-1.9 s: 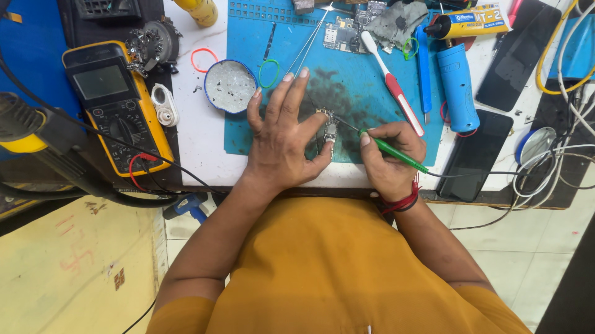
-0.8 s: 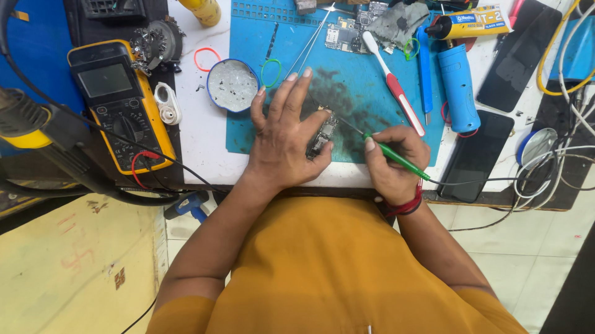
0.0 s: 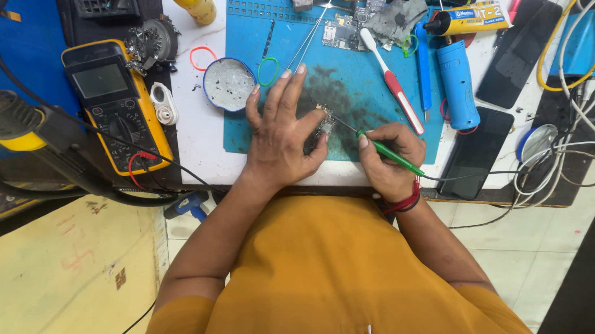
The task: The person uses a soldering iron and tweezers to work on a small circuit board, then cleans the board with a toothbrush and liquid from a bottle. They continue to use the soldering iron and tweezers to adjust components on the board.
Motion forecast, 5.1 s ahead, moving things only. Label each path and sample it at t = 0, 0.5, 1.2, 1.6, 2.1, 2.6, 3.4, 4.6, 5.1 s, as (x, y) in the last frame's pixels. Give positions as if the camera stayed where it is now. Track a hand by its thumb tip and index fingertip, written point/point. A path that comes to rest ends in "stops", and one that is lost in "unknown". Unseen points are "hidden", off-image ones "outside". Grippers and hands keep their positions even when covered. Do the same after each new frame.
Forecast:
green soldering iron: (384, 149) (384, 149) (384, 149) (384, 149) (384, 149) (384, 148) (382, 148) (398, 148) (394, 82)
small narrow circuit board: (321, 131) (321, 130) (321, 130) (321, 130) (321, 130) (321, 129) (321, 128) (322, 142) (332, 149)
left hand: (324, 137)/(323, 117) (324, 136)/(322, 118) (325, 136)/(322, 118) (325, 136)/(322, 118) (325, 136)/(323, 118) (324, 136)/(322, 117) (323, 136)/(322, 117) (325, 155)/(321, 134) (323, 161)/(325, 142)
right hand: (365, 136)/(373, 136) (364, 135)/(372, 136) (364, 135)/(372, 136) (364, 135)/(372, 136) (364, 134)/(371, 135) (364, 134)/(372, 134) (363, 134)/(370, 134) (382, 133)/(384, 119) unknown

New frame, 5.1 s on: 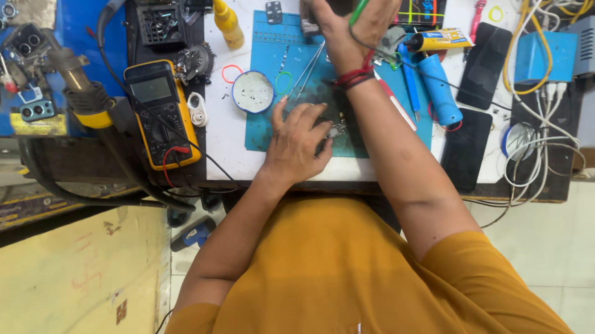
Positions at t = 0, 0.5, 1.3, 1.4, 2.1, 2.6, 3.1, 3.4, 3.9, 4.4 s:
green soldering iron: (381, 70) (371, 10) (391, 130) (392, 132) (384, 140) (384, 140) (383, 140) (383, 139) (382, 138) (385, 142)
small narrow circuit board: (335, 131) (336, 124) (330, 106) stops
left hand: (328, 142)/(329, 125) (326, 137)/(331, 120) (335, 128)/(331, 84) (334, 128)/(331, 88) (334, 126)/(329, 107) stops

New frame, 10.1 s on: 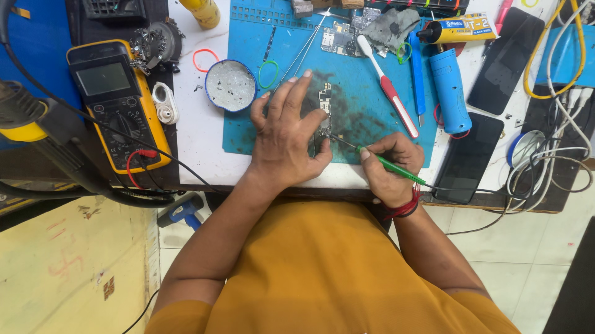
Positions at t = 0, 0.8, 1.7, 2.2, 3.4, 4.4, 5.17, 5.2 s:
green soldering iron: (385, 162) (385, 162) (394, 149) (381, 161) (372, 154) stops
small narrow circuit board: (324, 113) (325, 114) (325, 117) (336, 110) stops
left hand: (325, 144)/(321, 122) (325, 143)/(321, 121) (338, 146)/(315, 111) (314, 140)/(318, 114) (319, 136)/(316, 136) stops
right hand: (367, 150)/(373, 153) (367, 150)/(375, 154) (386, 139)/(390, 136) (367, 147)/(375, 144) (354, 143)/(365, 144) stops

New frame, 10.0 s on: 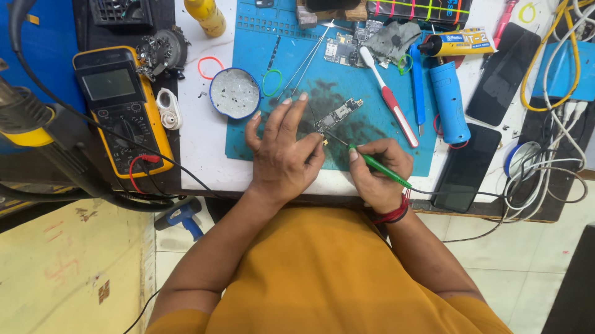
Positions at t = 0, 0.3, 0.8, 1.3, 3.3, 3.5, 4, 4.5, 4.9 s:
green soldering iron: (371, 161) (370, 161) (371, 161) (370, 162) (371, 162) (371, 162) (354, 149) (356, 147) (340, 160)
small narrow circuit board: (337, 116) (337, 116) (337, 116) (336, 115) hidden hidden (336, 118) (326, 118) (324, 121)
metal tweezers: (309, 58) (309, 58) (309, 58) (309, 58) (309, 58) (309, 58) (309, 58) (310, 54) (287, 62)
right hand: (353, 150)/(363, 151) (354, 150)/(363, 151) (354, 149)/(363, 151) (354, 150)/(364, 152) (355, 150)/(364, 151) (356, 150)/(365, 151) (344, 146)/(345, 128) (333, 152)/(344, 125) (325, 164)/(327, 140)

